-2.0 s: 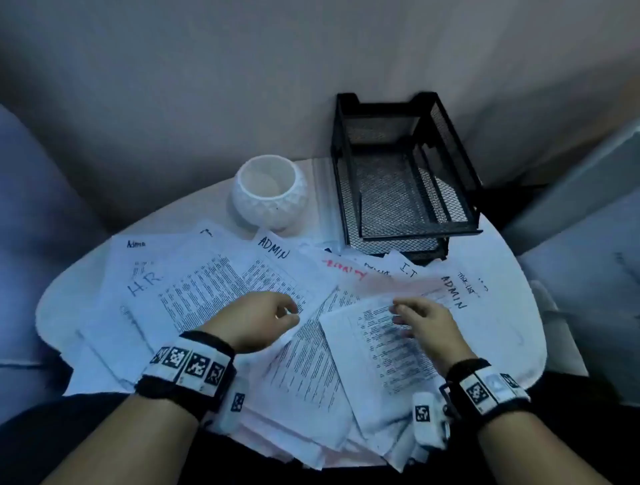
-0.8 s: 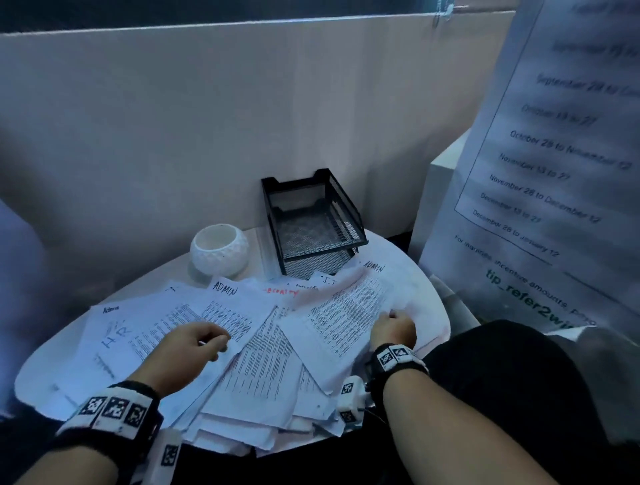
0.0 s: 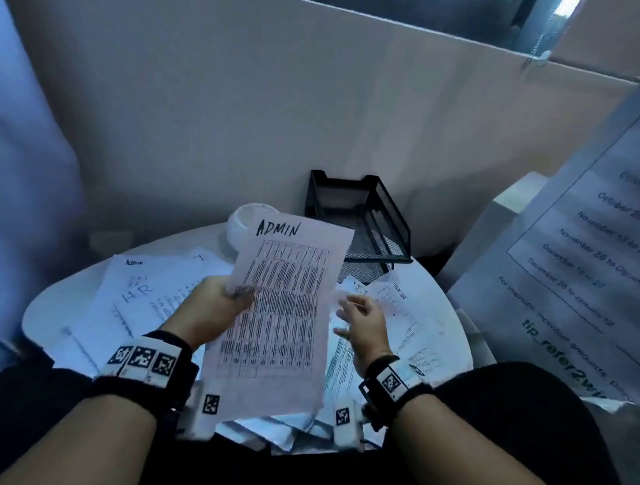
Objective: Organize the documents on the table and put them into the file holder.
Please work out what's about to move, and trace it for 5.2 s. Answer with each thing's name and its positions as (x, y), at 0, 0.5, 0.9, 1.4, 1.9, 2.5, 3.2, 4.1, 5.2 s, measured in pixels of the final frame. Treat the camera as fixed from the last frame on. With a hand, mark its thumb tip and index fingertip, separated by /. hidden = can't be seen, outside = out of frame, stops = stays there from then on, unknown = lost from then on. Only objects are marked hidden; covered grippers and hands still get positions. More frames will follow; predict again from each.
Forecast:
printed sheet labeled ADMIN: (282, 310) (237, 310) (238, 306) (225, 282) hidden hidden hidden hidden hidden
printed sheet labeled SECURITY in red: (340, 355) (305, 338) (352, 272) (284, 323) (262, 321) (255, 325) (245, 313) hidden hidden
hole-punched sheet labeled TASKLIST: hidden hidden hidden (353, 306) (335, 346) (339, 327) (340, 268) (289, 325) (274, 322)
printed sheet labeled I.T.: (363, 303) (363, 303) (363, 303) (363, 303) (363, 303) (363, 303) (363, 303) (363, 303) (340, 324)
left hand: (250, 295)/(245, 304) (212, 301)/(207, 316) (214, 296)/(212, 309) (251, 286)/(245, 299) (235, 312)/(234, 317) (222, 313)/(221, 319) (219, 303)/(218, 318) (251, 321)/(250, 319) (240, 317)/(239, 319)
right hand: (345, 303)/(344, 301) (324, 343)/(325, 345) (393, 270)/(390, 280) (322, 317)/(314, 313) (368, 352)/(371, 352) (364, 303)/(360, 309) (377, 277)/(377, 272) (349, 332)/(352, 328) (359, 332)/(361, 333)

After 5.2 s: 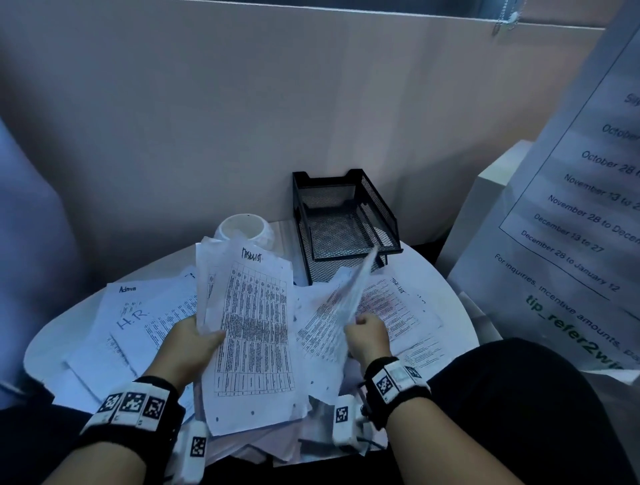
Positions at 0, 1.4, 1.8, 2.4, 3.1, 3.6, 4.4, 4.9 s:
printed sheet labeled I.T.: (332, 325) (266, 321) (260, 328) (253, 337) (198, 331) (195, 313) hidden hidden
printed sheet labeled TASK LIST: (385, 308) (385, 308) (372, 307) (359, 305) (256, 300) (234, 318) (205, 263) (205, 321)
left hand: (222, 331)/(222, 333) (234, 320)/(232, 320) unknown
right hand: (351, 330)/(351, 332) (324, 329)/(326, 327) unknown

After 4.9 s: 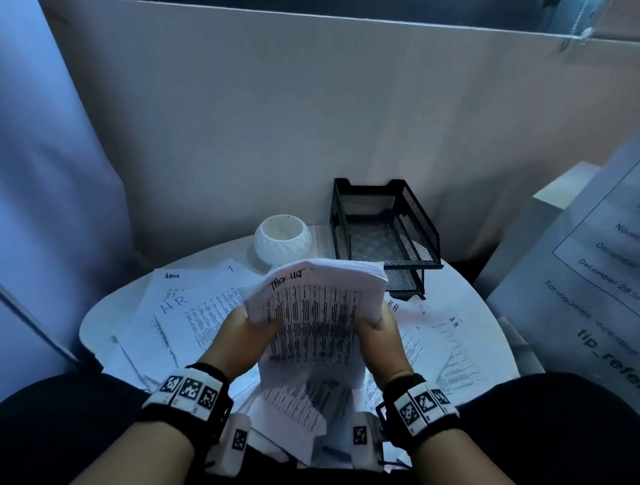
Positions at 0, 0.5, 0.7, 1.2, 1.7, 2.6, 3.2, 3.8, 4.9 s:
printed sheet labeled TASK LIST: (315, 322) (284, 282) (283, 281) (384, 240) (360, 213) (380, 221) stops
printed sheet labeled ADMIN: (298, 383) (298, 383) (298, 383) (298, 383) (298, 383) (305, 371) (339, 301) (301, 343) (274, 343)
printed sheet labeled HR: (415, 345) (415, 345) (415, 345) (415, 345) (415, 345) (415, 345) (415, 345) (415, 345) (362, 285)
left hand: (277, 323)/(280, 325) (257, 283)/(251, 286) (258, 282)/(257, 293) (285, 304)/(288, 303) (274, 300)/(278, 294) (279, 320)/(281, 319) (280, 319)/(276, 303) (266, 319)/(260, 334) (242, 314)/(248, 323)
right hand: (354, 317)/(352, 306) (334, 351)/(331, 344) (346, 343)/(349, 340) (416, 289)/(414, 281) (389, 248)/(388, 246) (349, 358)/(358, 354) (392, 281)/(393, 282) (403, 367)/(407, 358) (403, 261)/(405, 266)

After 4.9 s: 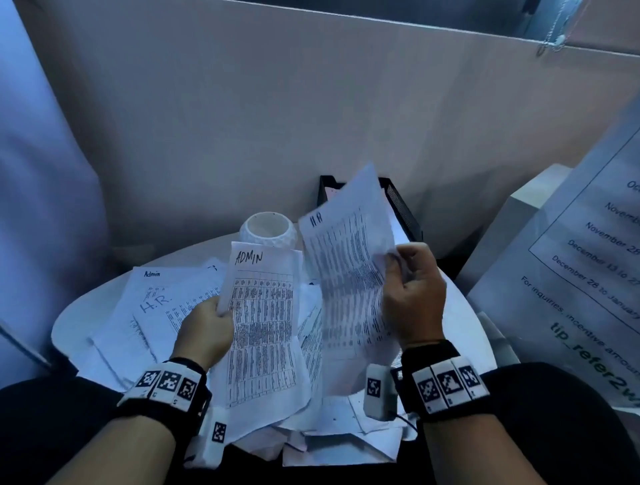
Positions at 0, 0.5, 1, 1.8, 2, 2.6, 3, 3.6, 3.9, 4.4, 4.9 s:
printed sheet labeled ADMIN: (260, 340) (240, 278) hidden hidden hidden hidden hidden hidden hidden hidden hidden
printed sheet labeled HR: (350, 280) (293, 323) (281, 335) (264, 335) (253, 333) hidden hidden hidden hidden hidden hidden
printed sheet labeled Admin, numbered 21: (346, 339) (346, 339) (346, 339) (335, 310) (335, 270) (290, 320) (282, 327) (281, 327) (281, 327) (275, 327) (246, 310)
printed sheet labeled H.R.: (421, 347) (421, 347) (421, 347) (421, 347) (421, 347) (421, 347) (397, 351) (398, 350) (398, 343) (372, 283) (311, 339)
left hand: (227, 312)/(233, 321) (241, 305)/(257, 311) (250, 308)/(244, 326) (222, 313)/(229, 312) (218, 314)/(228, 313) (248, 287)/(261, 304) (244, 326)/(254, 320) (238, 328)/(249, 320) (239, 326)/(248, 322) (235, 326)/(244, 322) (245, 309)/(257, 306)
right hand: (389, 256)/(391, 262) (348, 317)/(344, 322) (348, 335)/(348, 327) (362, 290)/(364, 295) (384, 263)/(388, 264) (337, 329)/(334, 327) (398, 352)/(406, 342) (439, 370)/(442, 392) (424, 349)/(420, 351) (403, 269)/(405, 264) (348, 323)/(344, 328)

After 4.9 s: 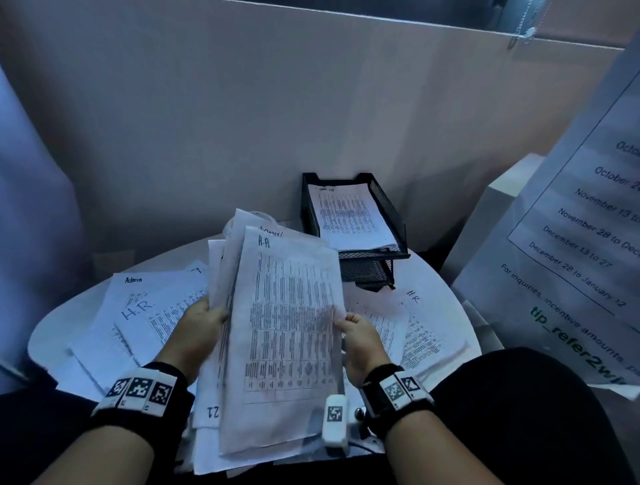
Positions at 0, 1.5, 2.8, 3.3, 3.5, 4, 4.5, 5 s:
printed sheet labeled H.R.: (285, 335) (271, 328) hidden hidden hidden hidden hidden hidden
printed sheet labeled H.R.: (425, 335) (413, 292) (284, 317) (279, 311) (278, 315) (288, 313) (275, 284) (260, 279)
left hand: (228, 310)/(240, 306) (238, 320)/(240, 319) (255, 300)/(247, 310) (247, 307)/(246, 289) (237, 309)/(239, 287) (243, 336)/(249, 330) (240, 300)/(248, 292) (234, 286)/(239, 286)
right hand: (334, 318)/(330, 324) (428, 300)/(426, 303) (313, 327)/(314, 318) (324, 295)/(331, 284) (337, 296)/(332, 284) (334, 325)/(332, 317) (325, 324)/(331, 315) (297, 343)/(290, 340)

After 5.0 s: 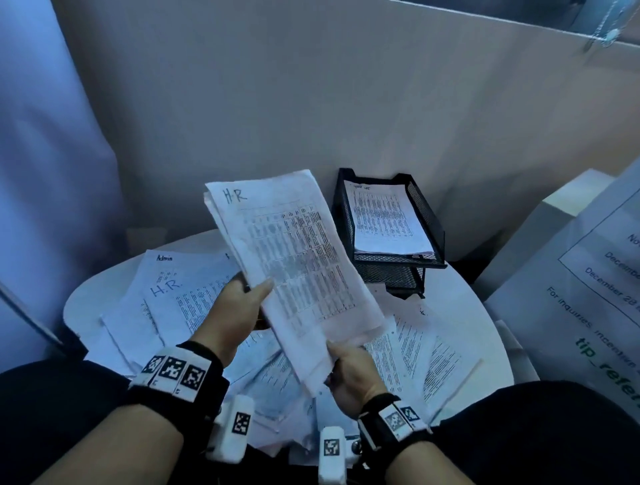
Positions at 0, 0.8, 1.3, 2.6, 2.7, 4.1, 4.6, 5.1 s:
printed sheet labeled H.R.: (297, 275) (393, 213) (386, 213) (391, 217) stops
hole-punched sheet labeled HR: (362, 355) (362, 355) (362, 355) (354, 336) (352, 316) (332, 317) (338, 320) (360, 314)
printed sheet labeled H.R. in blue: (198, 305) (198, 305) (198, 305) (198, 305) (198, 305) (217, 307) (190, 263) (294, 311)
left hand: (269, 278)/(273, 279) (282, 294)/(284, 298) (278, 296)/(280, 300) (282, 326)/(284, 332) (288, 317)/(287, 334) (179, 324)/(171, 332) (167, 253)/(163, 274) (257, 298)/(256, 308)
right hand: (323, 344)/(317, 340) (406, 249)/(404, 239) (394, 250)/(390, 248) (385, 296)/(386, 301) (391, 283)/(393, 286) (364, 323)/(358, 317) (371, 328)/(366, 319) (362, 336)/(361, 331)

